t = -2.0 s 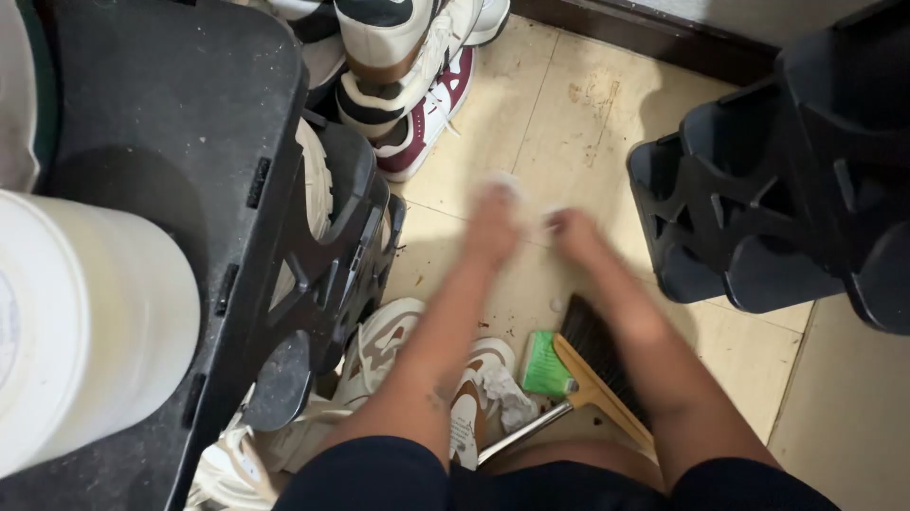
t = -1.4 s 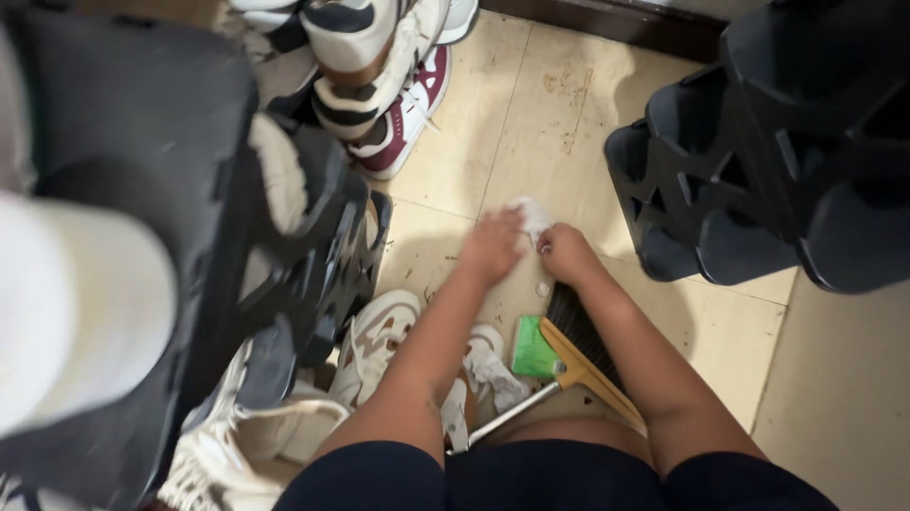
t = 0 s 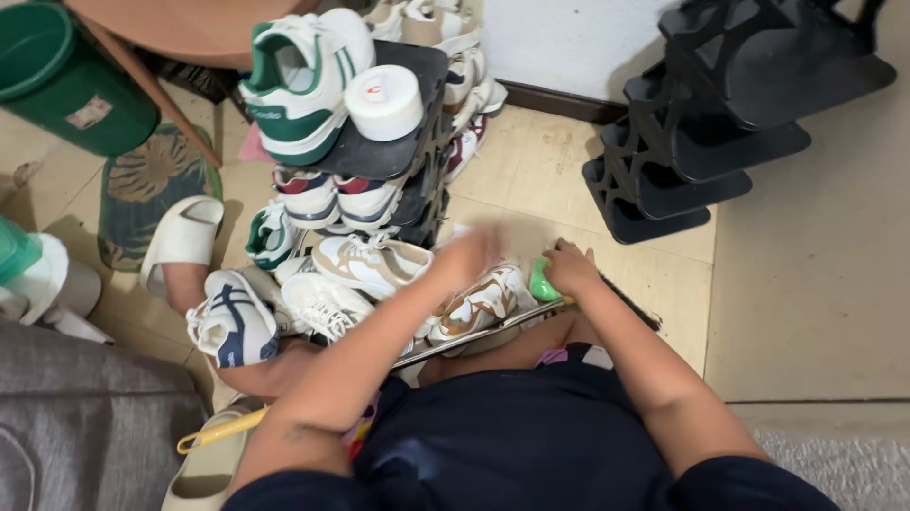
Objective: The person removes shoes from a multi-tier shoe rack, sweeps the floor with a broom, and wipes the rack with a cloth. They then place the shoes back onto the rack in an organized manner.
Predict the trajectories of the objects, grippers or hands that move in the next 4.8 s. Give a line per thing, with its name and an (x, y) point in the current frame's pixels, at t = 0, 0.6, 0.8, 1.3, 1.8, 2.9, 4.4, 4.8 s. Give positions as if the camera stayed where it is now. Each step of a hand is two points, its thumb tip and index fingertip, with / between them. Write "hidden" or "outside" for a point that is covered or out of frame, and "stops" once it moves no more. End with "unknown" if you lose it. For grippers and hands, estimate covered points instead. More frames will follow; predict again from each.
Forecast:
broom with yellow head and metal handle: (476, 335) (476, 335) (476, 335) (476, 335) (476, 335) (476, 335) (442, 259) (400, 143)
black multi-tier shoe rack: (718, 121) (718, 121) (714, 106) (703, 105) (704, 98) (718, 78) (706, 108) (706, 108)
left hand: (492, 254)/(492, 246) (473, 322)/(470, 315) (479, 312)/(478, 306) (552, 208)/(555, 204) (573, 146)/(574, 141) (685, 148)/(686, 146) (493, 259)/(493, 262) (455, 122)/(463, 119)
right hand: (546, 269)/(545, 253) (631, 223)/(642, 207) (695, 148)/(700, 146) (667, 106)/(656, 111) (563, 185)/(564, 185) (692, 129)/(697, 96) (585, 219)/(573, 189) (622, 163)/(636, 117)

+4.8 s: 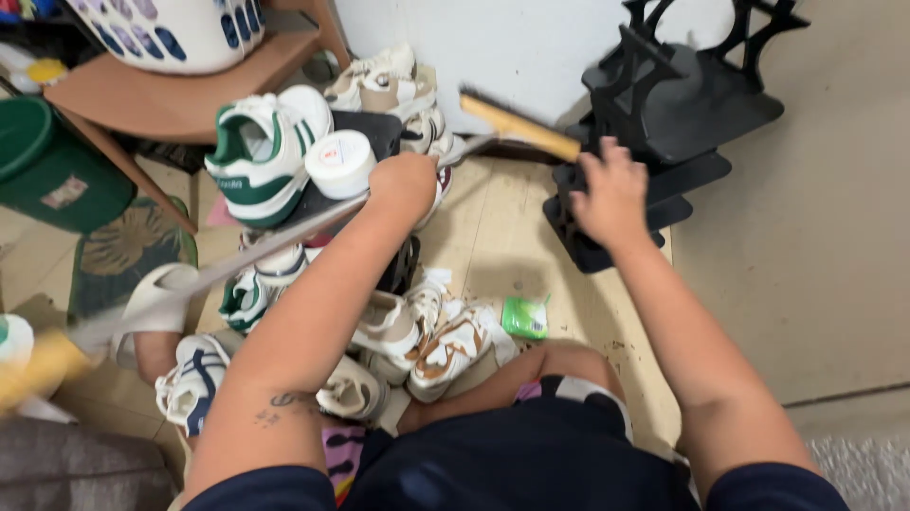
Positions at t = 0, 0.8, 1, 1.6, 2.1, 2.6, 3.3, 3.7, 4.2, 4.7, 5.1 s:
broom with yellow head and metal handle: (348, 209) (423, 232) (446, 188) (412, 216) (415, 169) (372, 184) (371, 167) (446, 226) (523, 233) (494, 204) (516, 227)
black multi-tier shoe rack: (654, 142) (654, 142) (646, 160) (654, 177) (667, 179) (660, 186) (569, 133) (504, 142) (515, 121) stops
left hand: (422, 173)/(430, 169) (466, 198)/(464, 203) (465, 165)/(471, 150) (457, 190)/(456, 193) (474, 153)/(472, 157) (427, 209)/(426, 207) (409, 196)/(405, 196) (429, 226)/(448, 227) (573, 193)/(570, 190) (536, 222)/(534, 221) (565, 218)/(563, 214)
right hand: (581, 199)/(588, 158) (664, 213)/(691, 192) (664, 222)/(673, 225) (654, 238)/(642, 231) (659, 247)/(646, 240) (660, 239)/(650, 232) (555, 175)/(539, 162) (489, 186)/(474, 199) (626, 258)/(632, 253) (657, 276)/(658, 270) (650, 322)/(649, 309)

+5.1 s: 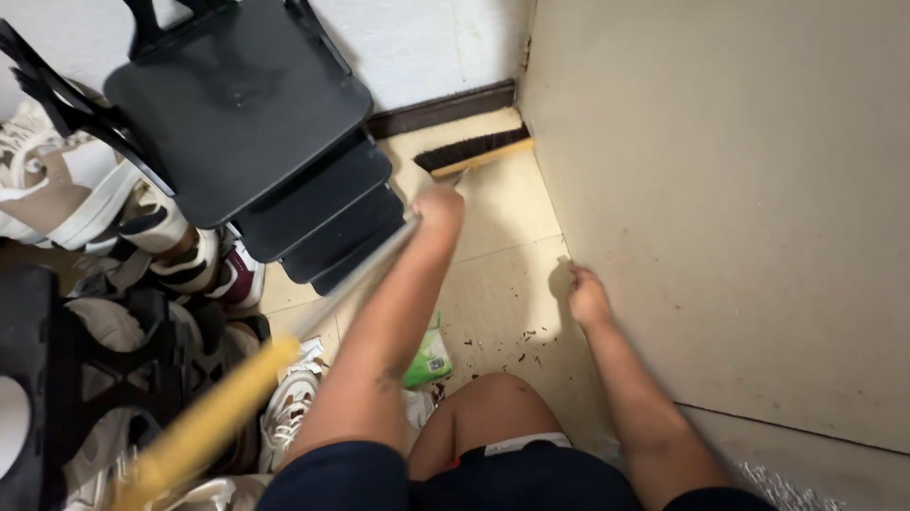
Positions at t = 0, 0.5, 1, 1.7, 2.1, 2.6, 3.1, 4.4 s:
broom with yellow head and metal handle: (391, 244) (284, 372) (230, 492) outside (135, 504) (110, 452) (48, 471) outside
black multi-tier shoe rack: (263, 149) (263, 149) (263, 149) (320, 161) (408, 129) (433, 114) (428, 123) (412, 189)
left hand: (444, 207)/(441, 201) (389, 322)/(377, 327) (349, 412)/(368, 390) (296, 453)/(318, 415) (284, 398)/(293, 391) (306, 303)/(299, 307) (237, 359)/(246, 351) (273, 404)/(278, 400)
right hand: (579, 283)/(574, 267) (585, 300)/(580, 282) (544, 286)/(539, 265) (415, 155)/(403, 172) (493, 145)/(478, 145) (495, 145)/(494, 173) (468, 154)/(461, 158) (455, 301)/(450, 299)

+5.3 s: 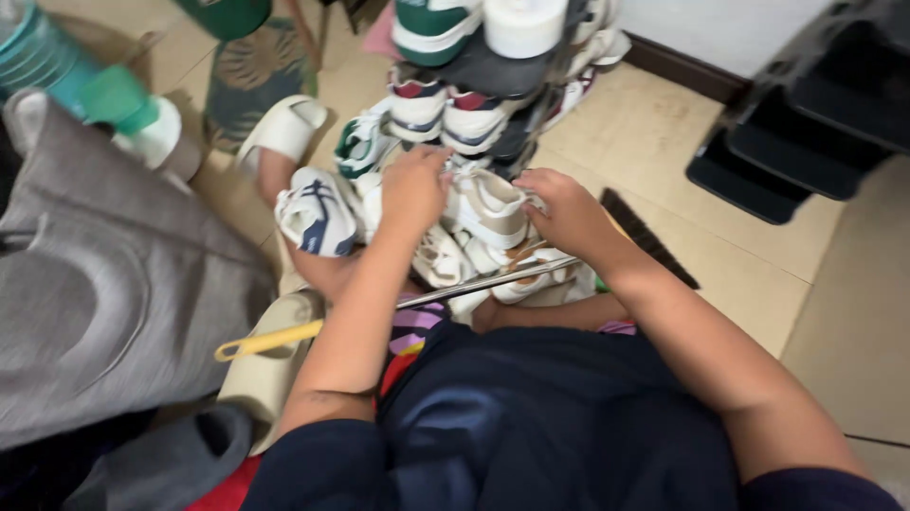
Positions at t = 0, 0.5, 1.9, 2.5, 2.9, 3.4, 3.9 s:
white and brown sneaker with tag: (533, 274) (533, 274) (544, 263) (606, 243) (638, 205) (614, 246) (621, 252)
white and brown sneaker: hidden hidden (482, 259) (521, 225) (545, 166) (543, 192) (550, 185)
white and beige sneaker: (483, 203) (458, 214) (599, 241) (611, 233) (624, 223) stops
chunky white mesh sneaker: (431, 248) (402, 241) (445, 245) stops
left hand: (448, 180)/(449, 161) (430, 261)/(435, 259) (495, 278)/(503, 257) (558, 293)/(558, 262) (548, 241)/(546, 240) (544, 248)/(545, 246) (539, 254)/(541, 254)
right hand: (526, 213)/(519, 189) (523, 234)/(509, 224) (599, 276)/(592, 260) (684, 175)/(687, 157) (613, 149)/(603, 116) (614, 177)/(621, 141) (628, 196)/(621, 148)

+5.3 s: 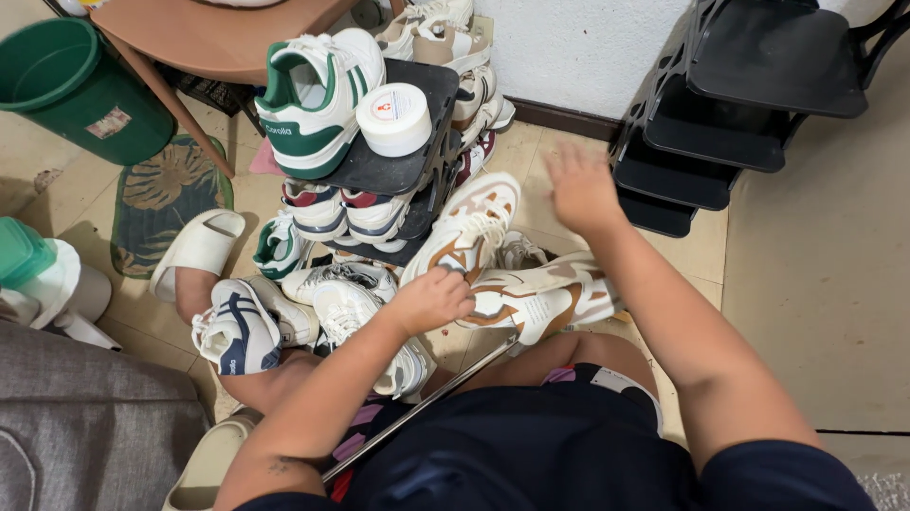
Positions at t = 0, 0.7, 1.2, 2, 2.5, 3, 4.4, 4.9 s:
white and brown sneaker with tag: (543, 295) (533, 202) (684, 190) (700, 204) (626, 213) (662, 208) (639, 205) (659, 220)
white and brown sneaker: (466, 234) (470, 257) (535, 184) (504, 190) (547, 203) (567, 203) (493, 244) (595, 201)
left hand: (460, 305)/(459, 303) (501, 282)/(501, 264) (523, 166)/(514, 150) (492, 178)/(488, 183) (505, 176)/(501, 180) (533, 182)/(531, 183) (512, 277)/(530, 253) (575, 262)/(583, 257)
right hand: (542, 206)/(542, 176) (498, 291)/(511, 248) (715, 195)/(700, 187) (683, 206)/(677, 192) (663, 208)/(658, 193) (717, 207)/(703, 184) (615, 282)/(619, 264) (637, 296)/(651, 290)

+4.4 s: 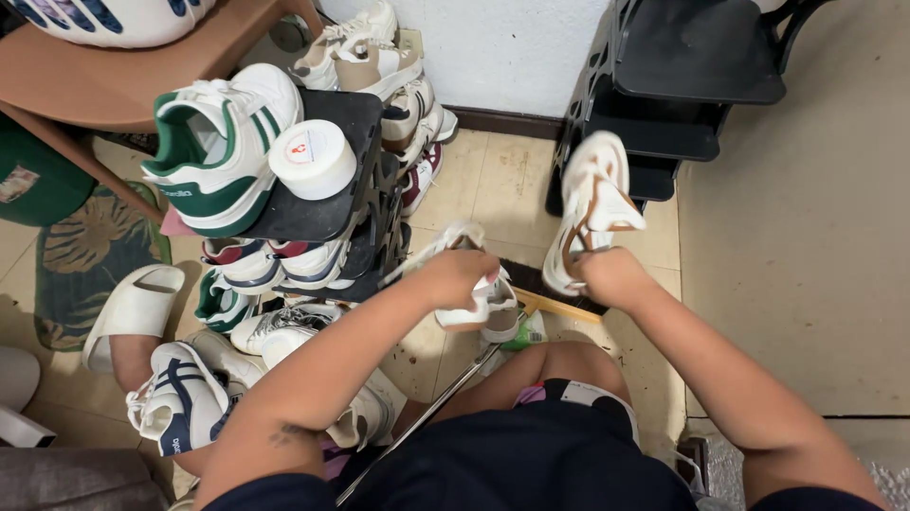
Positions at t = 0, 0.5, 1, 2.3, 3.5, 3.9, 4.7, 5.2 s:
white and brown sneaker with tag: (590, 210) (614, 220) (629, 242) (628, 205) stops
white and brown sneaker: (448, 270) (547, 209) (577, 226) (589, 197) stops
chunky white mesh sneaker: (306, 362) (306, 362) (306, 362) (306, 362) (348, 362) (385, 317) (417, 323) (450, 275)
white sneaker with dark stripes: hidden hidden hidden hidden (296, 383) (318, 375) (367, 375) (425, 345)
left hand: (471, 302)/(486, 275) (535, 276)/(542, 269) (568, 266)/(577, 261) (546, 252)/(558, 243) (345, 376)/(305, 359) (336, 360)/(329, 347) (409, 381)/(381, 370) (481, 369)/(463, 349)
right hand: (578, 290)/(579, 272) (602, 301)/(615, 293) (625, 287)/(634, 276) (562, 252)/(563, 235) (456, 366)/(424, 332) (431, 363)/(429, 345) (446, 351)/(445, 317) (459, 298)/(471, 272)

